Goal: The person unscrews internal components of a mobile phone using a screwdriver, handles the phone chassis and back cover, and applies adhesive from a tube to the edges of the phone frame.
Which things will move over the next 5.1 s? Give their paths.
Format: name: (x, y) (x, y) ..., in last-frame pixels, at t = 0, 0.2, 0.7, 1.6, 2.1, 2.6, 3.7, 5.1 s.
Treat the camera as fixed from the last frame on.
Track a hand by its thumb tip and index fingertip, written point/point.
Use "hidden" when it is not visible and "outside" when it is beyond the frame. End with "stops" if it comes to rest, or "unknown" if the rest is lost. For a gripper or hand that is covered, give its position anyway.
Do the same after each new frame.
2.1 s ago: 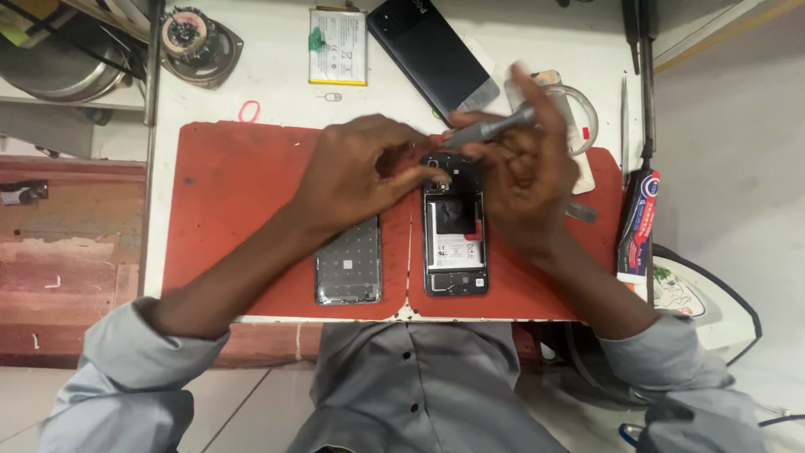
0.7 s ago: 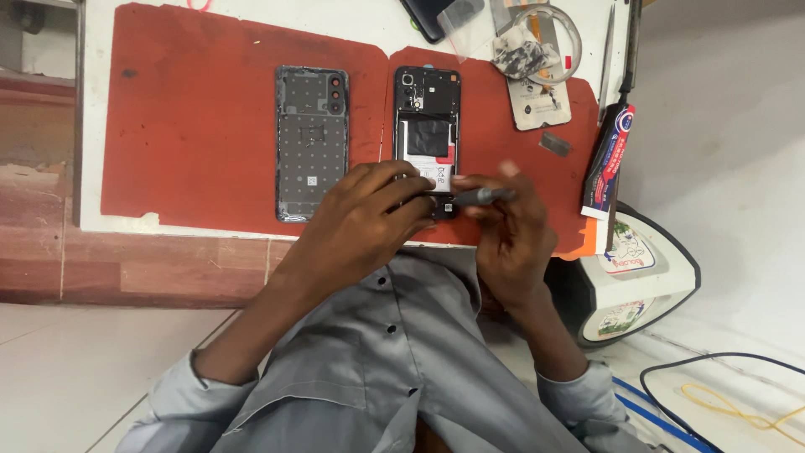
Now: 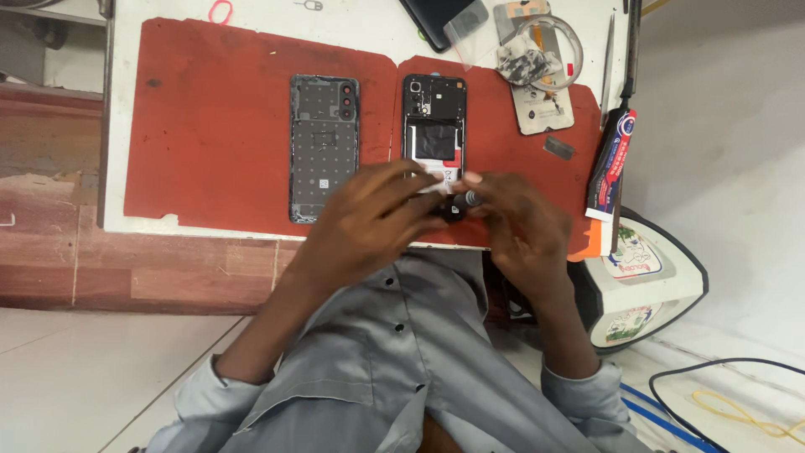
silver precision screwdriver: (467, 200) (470, 196) (472, 198) (371, 96) (361, 71) (404, 87) (414, 104) (461, 111)
left hand: (434, 220)/(435, 197) (306, 129)/(316, 126) (204, 62)/(189, 48) (233, 73)/(229, 63) (233, 73)/(233, 65) (295, 99)/(289, 80) (348, 141)/(341, 130) (350, 143)/(346, 129)
right hand: (488, 208)/(474, 180) (486, 202)/(473, 172) (483, 199)/(481, 167) (359, 112)/(400, 38) (350, 85)/(395, 13) (389, 99)/(456, 40) (400, 116)/(463, 55) (449, 129)/(519, 73)

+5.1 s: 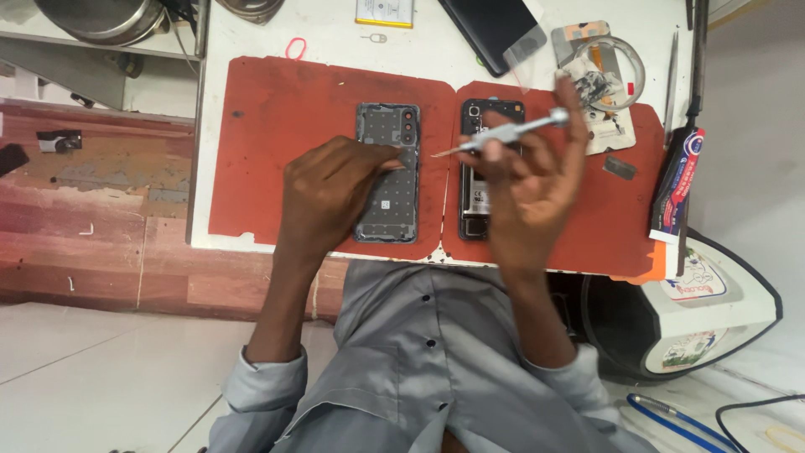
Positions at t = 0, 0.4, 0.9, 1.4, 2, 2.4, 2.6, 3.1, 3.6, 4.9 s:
silver precision screwdriver: (506, 133) (564, 197) (540, 203) (535, 207) (534, 205) (533, 207) (533, 208) (532, 210) (501, 233) (506, 227)
left hand: (396, 165)/(393, 153) (392, 153)/(389, 148) (392, 150)/(387, 145) (390, 152)/(386, 142) (391, 150)/(384, 142) (388, 148)/(381, 141) (389, 149)/(382, 141) (390, 149)/(381, 141) (388, 149)/(379, 141) (456, 205)/(462, 199)
right hand: (493, 151)/(566, 95) (548, 205)/(607, 156) (526, 215)/(585, 158) (519, 214)/(574, 159) (518, 214)/(577, 159) (518, 216)/(575, 161) (518, 216)/(577, 162) (515, 218)/(575, 165) (507, 235)/(518, 207) (531, 233)/(510, 214)

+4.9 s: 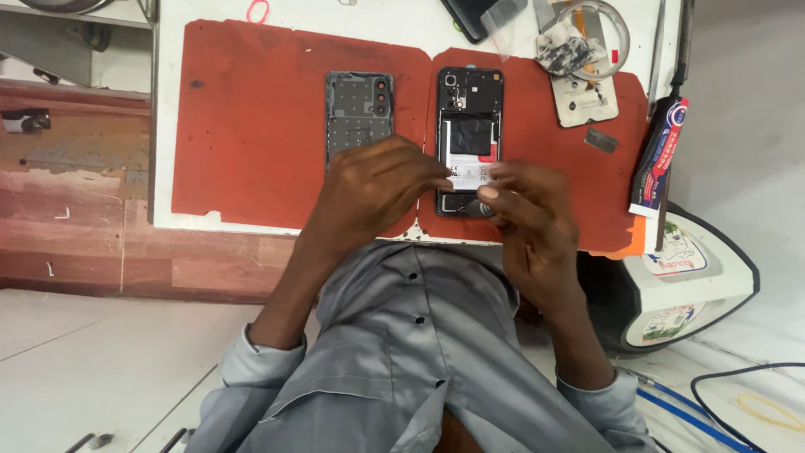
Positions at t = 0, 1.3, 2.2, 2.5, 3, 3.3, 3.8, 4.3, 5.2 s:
silver precision screwdriver: (485, 205) (508, 166) (516, 167) (514, 168) (512, 169) (512, 167) (514, 168) (494, 187) (489, 173)
left hand: (435, 184)/(440, 177) (437, 193)/(436, 188) (433, 189)/(442, 182) (429, 192)/(444, 182) (431, 191)/(440, 181) (433, 191)/(440, 179) (431, 189)/(438, 179) (419, 168)/(427, 163) (426, 171)/(427, 164)
right hand: (511, 212)/(488, 191) (494, 174)/(564, 131) (503, 173)/(575, 134) (502, 174)/(572, 135) (500, 175)/(573, 136) (501, 172)/(572, 135) (502, 172)/(579, 137) (481, 191)/(538, 147) (477, 173)/(529, 120)

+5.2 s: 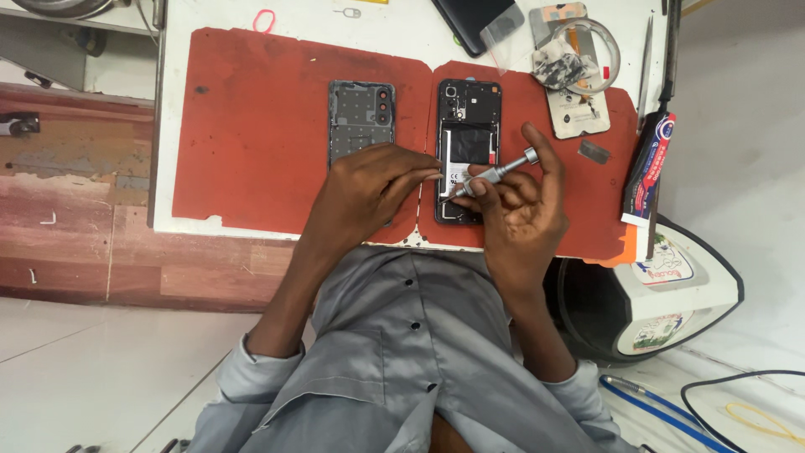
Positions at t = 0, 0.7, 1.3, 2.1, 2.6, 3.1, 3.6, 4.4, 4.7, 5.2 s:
silver precision screwdriver: (491, 176) (488, 174) (489, 171) (496, 171) (498, 170) (493, 171) (493, 172) (492, 172) (490, 174) (474, 184)
left hand: (430, 173)/(430, 166) (421, 184)/(431, 181) (417, 204)/(428, 202) (427, 200)/(434, 197) (429, 194)/(434, 189) (427, 184)/(435, 178) (425, 188)/(430, 185) (419, 195)/(433, 196) stops
right hand: (478, 176)/(529, 126) (473, 177)/(522, 124) (475, 175)/(523, 119) (486, 171)/(535, 121) (485, 172)/(538, 122) (482, 174)/(527, 123) (482, 177)/(529, 123) (479, 175)/(528, 124) (477, 176)/(527, 122) (472, 191)/(495, 142)

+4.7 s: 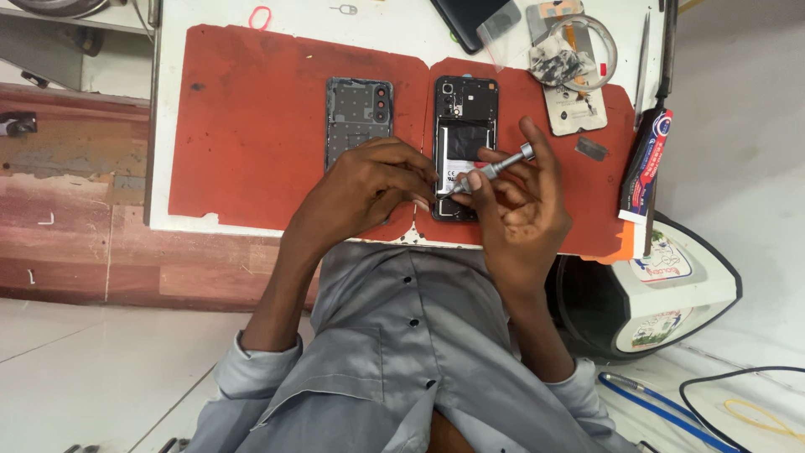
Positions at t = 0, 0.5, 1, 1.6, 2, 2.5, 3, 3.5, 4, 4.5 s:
silver precision screwdriver: (489, 172) (472, 183) (487, 173) (448, 192) (448, 195) (449, 190) (453, 192) (489, 157) (483, 164) (506, 169)
left hand: (419, 197)/(431, 195) (413, 196)/(429, 195) (415, 197)/(429, 195) (412, 177)/(424, 175) (416, 176)/(421, 168) (407, 157)/(417, 153) (411, 165)/(417, 158) (410, 163)/(422, 159) (414, 167)/(421, 165) (406, 162)/(419, 156)
right hand: (476, 175)/(526, 120) (471, 190)/(493, 140) (477, 182)/(530, 126) (465, 206)/(442, 174) (471, 199)/(434, 181) (478, 199)/(439, 170) (449, 196)/(453, 157) (469, 166)/(552, 117) (460, 174)/(537, 136) (485, 177)/(566, 141)

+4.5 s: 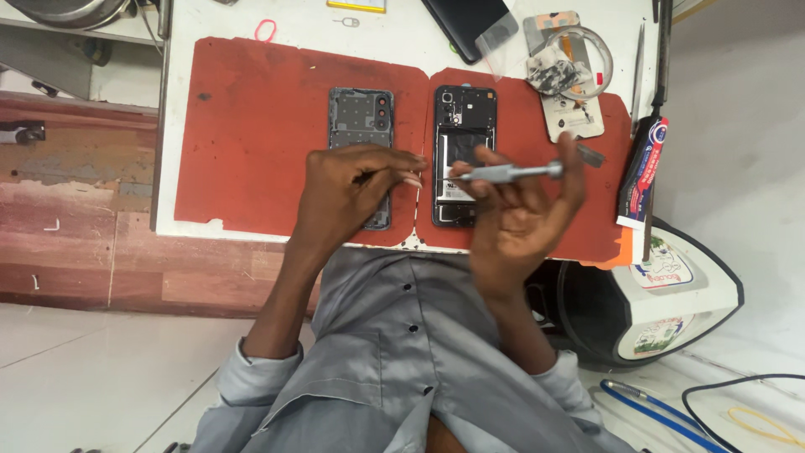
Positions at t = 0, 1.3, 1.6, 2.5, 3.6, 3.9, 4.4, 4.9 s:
silver precision screwdriver: (503, 174) (496, 209) (491, 208) (491, 210) (494, 174) (490, 177) (471, 203) (517, 201)
left hand: (405, 167)/(418, 161) (417, 175)/(421, 167) (411, 171)/(421, 165) (424, 196)/(433, 190) (433, 208)/(433, 194) (434, 208)/(434, 194) (434, 209)/(439, 192) (437, 233)/(441, 188)
right hand: (482, 182)/(561, 146) (504, 213)/(510, 180) (516, 219)/(502, 187) (517, 213)/(495, 186) (483, 181)/(547, 128) (480, 187)/(544, 135) (463, 208)/(508, 176) (520, 203)/(560, 152)

